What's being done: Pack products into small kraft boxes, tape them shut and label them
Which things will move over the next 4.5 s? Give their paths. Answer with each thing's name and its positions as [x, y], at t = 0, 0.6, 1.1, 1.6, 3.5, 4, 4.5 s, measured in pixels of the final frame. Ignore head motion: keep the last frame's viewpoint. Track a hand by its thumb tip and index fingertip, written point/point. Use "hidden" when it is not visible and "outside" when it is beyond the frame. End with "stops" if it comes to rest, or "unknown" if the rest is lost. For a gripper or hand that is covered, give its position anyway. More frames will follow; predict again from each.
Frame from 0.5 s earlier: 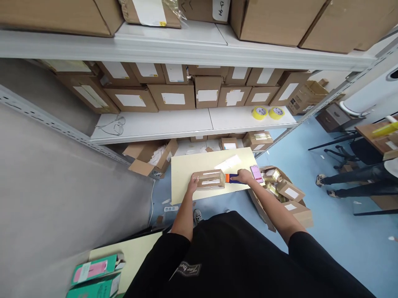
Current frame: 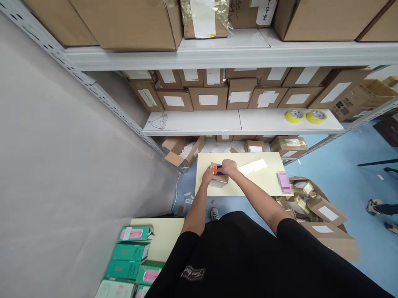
small kraft box: [218, 175] [230, 177] [229, 176] [228, 176] [229, 163] stops
orange and blue tape dispenser: [218, 170] [255, 179] [243, 179] [248, 180] [265, 177] stops
left hand: [213, 166]/[212, 167] [224, 170]/[224, 169] [224, 170]/[222, 169] [222, 171]/[221, 171] [231, 165]/[230, 162] [248, 167]/[244, 164] [250, 163]/[250, 165]
right hand: [217, 172]/[223, 167] [252, 180]/[260, 177] [242, 179]/[247, 177] [250, 182]/[253, 184] [249, 168]/[250, 164] unknown

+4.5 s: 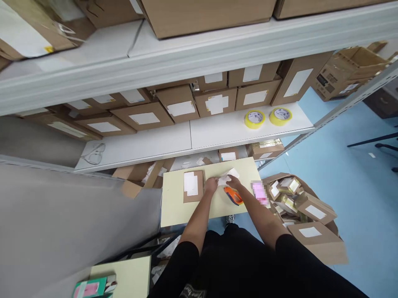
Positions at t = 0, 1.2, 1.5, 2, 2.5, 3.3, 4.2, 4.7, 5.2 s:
single white label: hidden hidden [232, 185] [198, 181] [198, 180] [211, 193] [206, 189] [154, 180] [103, 215]
label backing paper: hidden hidden hidden hidden hidden hidden hidden [193, 180] [137, 185]
left hand: [219, 180]/[220, 182] [232, 172]/[230, 168] [225, 182]/[224, 180] [206, 192]/[204, 188] [206, 191]/[205, 188] [214, 194]/[211, 189] [205, 189]/[205, 191] [149, 186]/[155, 187] [96, 222]/[106, 219]
right hand: [225, 181]/[225, 176] [255, 183]/[257, 183] [241, 187]/[240, 178] [215, 189]/[214, 186] [212, 193]/[212, 192] [212, 195]/[213, 195] [209, 189]/[213, 190] [193, 182]/[199, 178] [134, 182]/[142, 181]

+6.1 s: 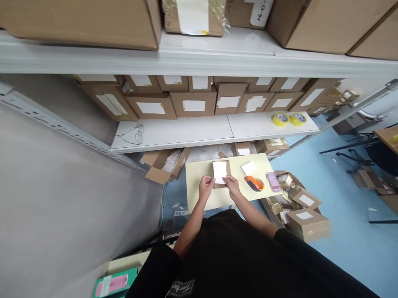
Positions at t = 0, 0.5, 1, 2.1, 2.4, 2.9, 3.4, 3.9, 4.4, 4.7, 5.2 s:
small kraft box: [221, 175] [221, 175] [221, 175] [218, 172] [210, 172] [209, 171] [260, 168] [291, 187] [282, 185] [280, 184] [278, 187]
single white label: [220, 172] [227, 176] [226, 176] [225, 175] hidden hidden hidden hidden hidden hidden hidden
left hand: [216, 180]/[212, 179] [224, 182]/[223, 184] [222, 182]/[222, 183] [228, 176]/[223, 171] [213, 178]/[206, 174] [214, 180]/[210, 174] [271, 178]/[264, 163] [321, 196]/[312, 184] [318, 177]/[309, 172] [304, 167]/[300, 162] [271, 163]/[265, 156]
right hand: [220, 177]/[222, 178] [232, 181]/[234, 175] [230, 181]/[233, 176] unknown

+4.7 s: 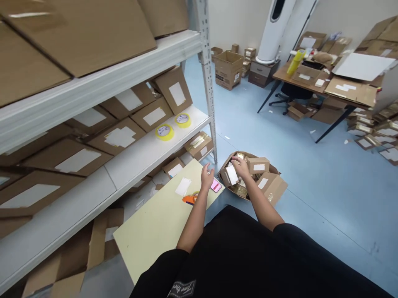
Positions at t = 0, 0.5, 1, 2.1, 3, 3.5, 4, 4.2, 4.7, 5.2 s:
orange and blue tape dispenser: [190, 199] [190, 199] [190, 203] hidden [176, 205] [165, 212] [161, 214] [163, 217] stops
left hand: [213, 168]/[210, 164] [168, 197]/[165, 190] [141, 226]/[139, 219] [183, 229]/[184, 225] [130, 260]/[134, 255] [109, 287]/[122, 273] [105, 284]/[112, 270] [117, 276]/[120, 273] [119, 272]/[125, 270] [118, 264]/[125, 255]
right hand: [232, 161]/[231, 158] [182, 189]/[180, 179] [166, 211]/[166, 199] unknown

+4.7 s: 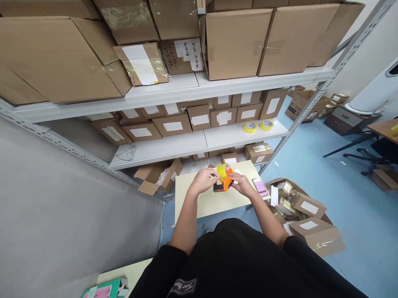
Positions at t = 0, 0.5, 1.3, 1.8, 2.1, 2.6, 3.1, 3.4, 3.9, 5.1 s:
orange and blue tape dispenser: [224, 179] [225, 179] [224, 180] [227, 180] [226, 178] [223, 175] [221, 173] [220, 172] [229, 160] [229, 133]
left hand: [217, 178]/[219, 180] [219, 173]/[220, 173] [215, 171]/[216, 177] [208, 168]/[211, 171] [199, 168]/[203, 171] [192, 177]/[195, 176] [181, 191]/[184, 188] [188, 177]/[192, 172] [228, 181]/[229, 167] [216, 169]/[215, 164]
right hand: [227, 183]/[225, 181] [228, 186]/[228, 181] [227, 186]/[226, 179] [228, 185]/[229, 180] [227, 183]/[228, 179] [223, 182]/[226, 176] [219, 180]/[223, 176] [218, 178]/[224, 173] [228, 163]/[233, 167] [229, 131]/[231, 132]

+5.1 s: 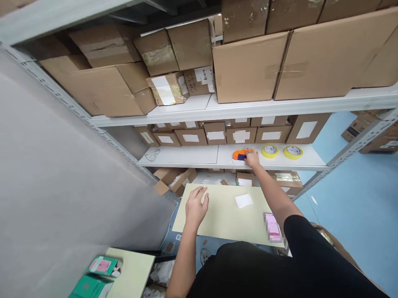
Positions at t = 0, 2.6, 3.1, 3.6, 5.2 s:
stack of green and pink product boxes: hidden outside outside outside [206, 202]
right hand: [241, 153]/[243, 154] outside/[129, 297] unknown

